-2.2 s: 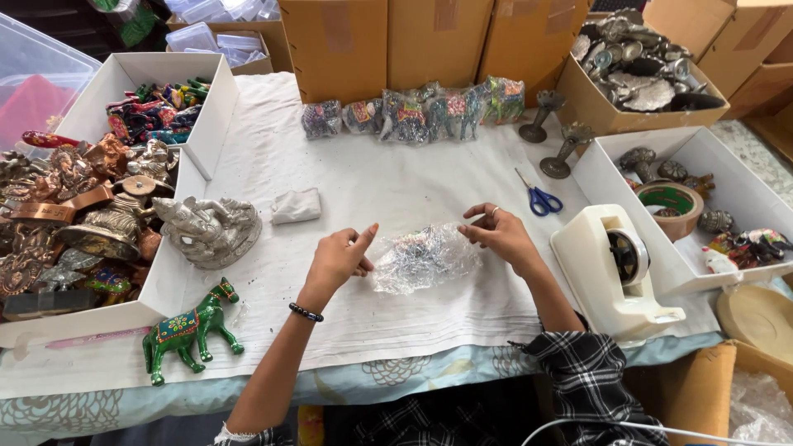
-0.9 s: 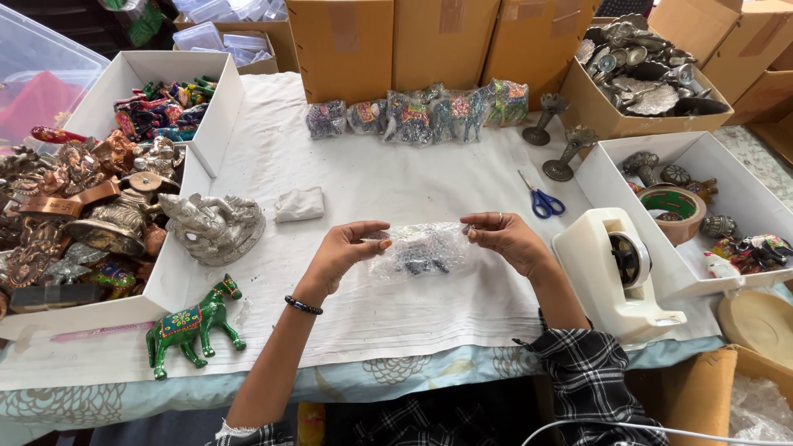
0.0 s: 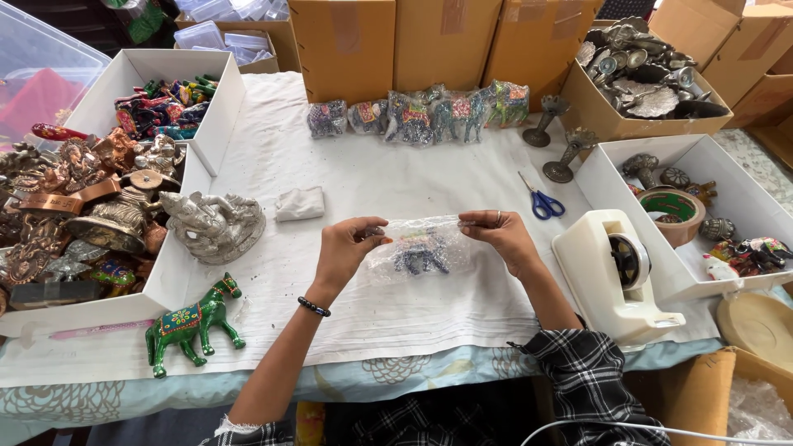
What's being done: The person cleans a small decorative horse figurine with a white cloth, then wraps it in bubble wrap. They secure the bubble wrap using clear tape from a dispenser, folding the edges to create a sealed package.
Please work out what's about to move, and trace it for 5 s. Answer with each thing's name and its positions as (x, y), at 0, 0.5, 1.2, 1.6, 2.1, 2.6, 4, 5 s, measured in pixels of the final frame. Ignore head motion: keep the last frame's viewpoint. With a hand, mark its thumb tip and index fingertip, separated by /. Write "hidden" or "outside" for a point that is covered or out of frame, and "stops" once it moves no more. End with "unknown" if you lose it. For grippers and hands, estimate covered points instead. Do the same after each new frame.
small painted figurine in bubble wrap: (421, 250) (419, 252) (419, 253) (421, 254) (425, 253) (421, 252) (440, 255) (446, 252)
left hand: (386, 238)/(384, 223) (386, 232)/(377, 226) (399, 239)/(395, 229) (400, 244)/(404, 240) (410, 255)/(419, 247) (406, 267)/(414, 246) (425, 285)/(430, 267) (427, 281)/(434, 266)
right hand: (466, 230)/(461, 217) (462, 226)/(467, 220) (456, 232)/(464, 227) (439, 258)/(448, 232) (438, 253)/(435, 246) (443, 264)/(439, 260) (694, 303)/(715, 278) (678, 343)/(701, 341)

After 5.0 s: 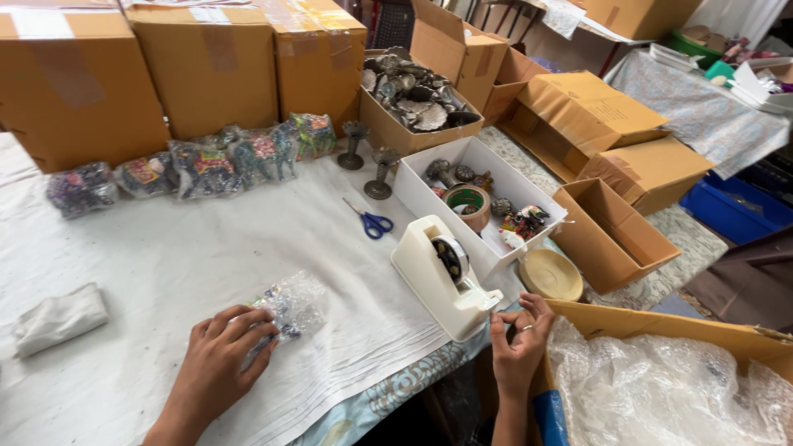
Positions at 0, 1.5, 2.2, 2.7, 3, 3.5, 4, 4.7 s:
small painted figurine in bubble wrap: (284, 311) (273, 312) (276, 311) (280, 309) (281, 308) (274, 318) (237, 312) (226, 307)
piece of clear tape: (509, 317) (281, 324) (286, 325) (281, 326) (281, 327) hidden hidden hidden
left hand: (270, 352)/(274, 330) (261, 349)/(264, 303) (259, 348)/(257, 301) (257, 349)/(272, 324) (259, 350)/(273, 325) (269, 353)/(267, 326) (203, 329)/(199, 317) (210, 358)/(222, 348)
right hand: (494, 317)/(506, 310) (303, 277)/(289, 327) (323, 281)/(288, 327) (326, 289)/(284, 329) (344, 312)/(295, 327) (263, 268)/(251, 257) (286, 305)/(268, 291) (269, 367)/(238, 354)

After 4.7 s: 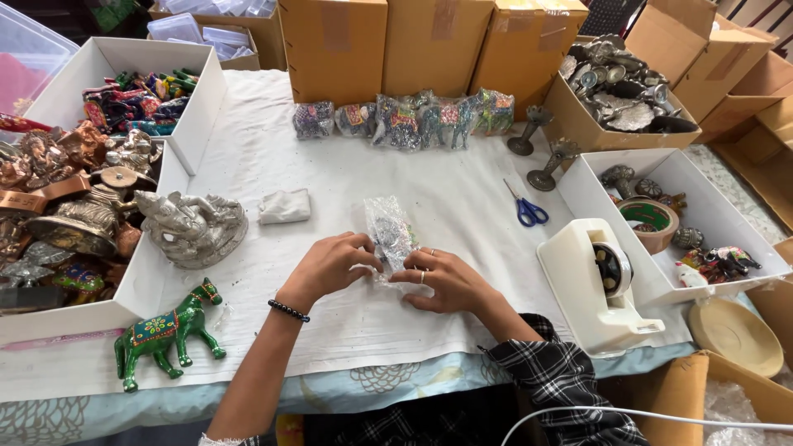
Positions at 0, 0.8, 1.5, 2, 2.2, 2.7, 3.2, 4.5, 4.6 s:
left hand: (368, 275)/(379, 271) (388, 271)/(393, 268) (390, 272)/(391, 268) (404, 285)/(385, 281) (401, 274)/(394, 268) (403, 286)/(392, 278) (401, 270)/(391, 266) stops
right hand: (409, 301)/(391, 280) (431, 283)/(408, 275) (420, 271)/(417, 264) (416, 289)/(416, 272) (415, 279)/(414, 268) (416, 278)/(414, 268) (422, 276)/(411, 267) (418, 268)/(415, 258) (441, 263)/(439, 250)

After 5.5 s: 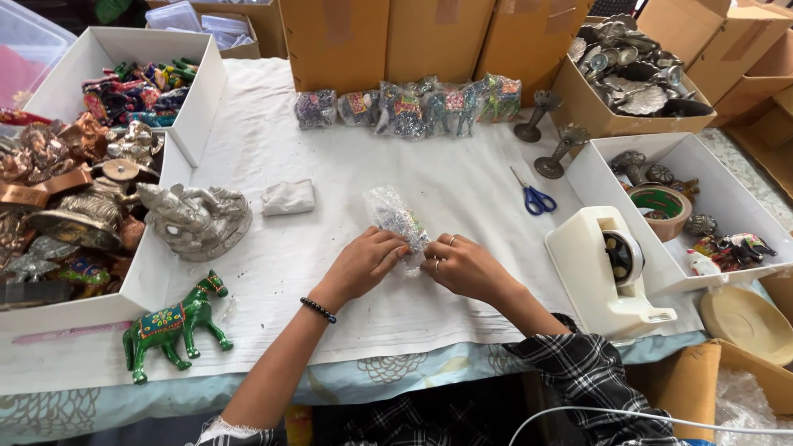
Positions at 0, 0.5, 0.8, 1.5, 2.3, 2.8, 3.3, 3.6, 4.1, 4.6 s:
right hand: (432, 277)/(423, 266) (441, 273)/(427, 271) (441, 261)/(430, 259) (426, 250)/(425, 243) (428, 259)/(427, 243) (443, 252)/(441, 243) (684, 269)/(677, 261) (663, 290)/(655, 283) (658, 306)/(670, 289) (708, 324)/(699, 301)

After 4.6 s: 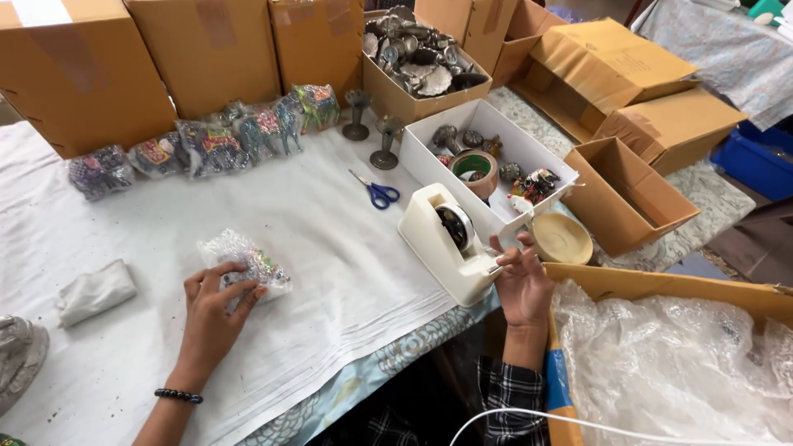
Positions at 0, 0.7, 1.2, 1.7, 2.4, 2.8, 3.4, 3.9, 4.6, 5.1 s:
small painted figurine in bubble wrap: (247, 265) (246, 262) (246, 264) (245, 263) (290, 258) (267, 261) (237, 265) (242, 266) (241, 260) (245, 265)
piece of clear tape: (497, 266) (501, 268) (506, 265) (511, 266) (387, 250) (298, 271) (260, 270) (259, 270) hidden hidden
left hand: (261, 296)/(257, 284) (263, 295)/(258, 282) (262, 296)/(257, 283) (260, 297)/(258, 283) (303, 274)/(298, 269) (287, 275)/(283, 268) (260, 283)/(261, 275) (253, 279)/(244, 254) (258, 255)/(253, 259) (239, 246)/(188, 226)
right hand: (528, 252)/(519, 235) (518, 267)/(520, 245) (500, 274)/(524, 259) (508, 282)/(535, 270) (446, 252)/(444, 186) (303, 275)/(300, 250) (274, 277)/(258, 252) (270, 276)/(258, 215) (269, 279)/(258, 212) (270, 278)/(268, 206)

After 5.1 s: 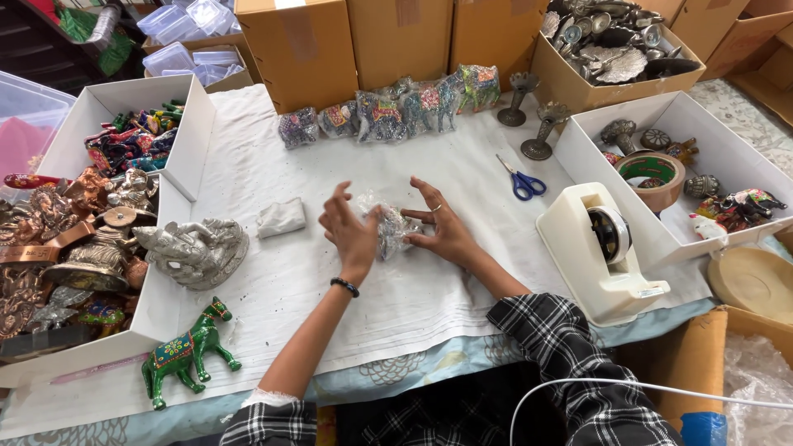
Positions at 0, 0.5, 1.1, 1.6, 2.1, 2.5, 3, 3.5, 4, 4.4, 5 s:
small painted figurine in bubble wrap: (385, 227) (389, 220) (398, 215) (404, 225) (402, 218) (403, 219) (399, 216) (393, 223) stops
left hand: (384, 209)/(350, 184) (406, 230)/(358, 186) (398, 242)/(387, 214) (408, 244)/(397, 225) (399, 235)/(401, 217) (402, 231)/(403, 222) (401, 219)/(402, 219) (390, 200)/(391, 200) (391, 218)/(391, 197) (398, 225)/(400, 221) (397, 215)/(402, 214)
right hand: (404, 242)/(415, 177) (404, 241)/(408, 183) (404, 250)/(402, 208) (425, 221)/(414, 182) (410, 232)/(405, 214) (412, 226)/(407, 218) (408, 223)/(424, 207) (403, 232)/(416, 210) (403, 231)/(415, 211) (404, 228)/(419, 215) (403, 224)/(412, 208)

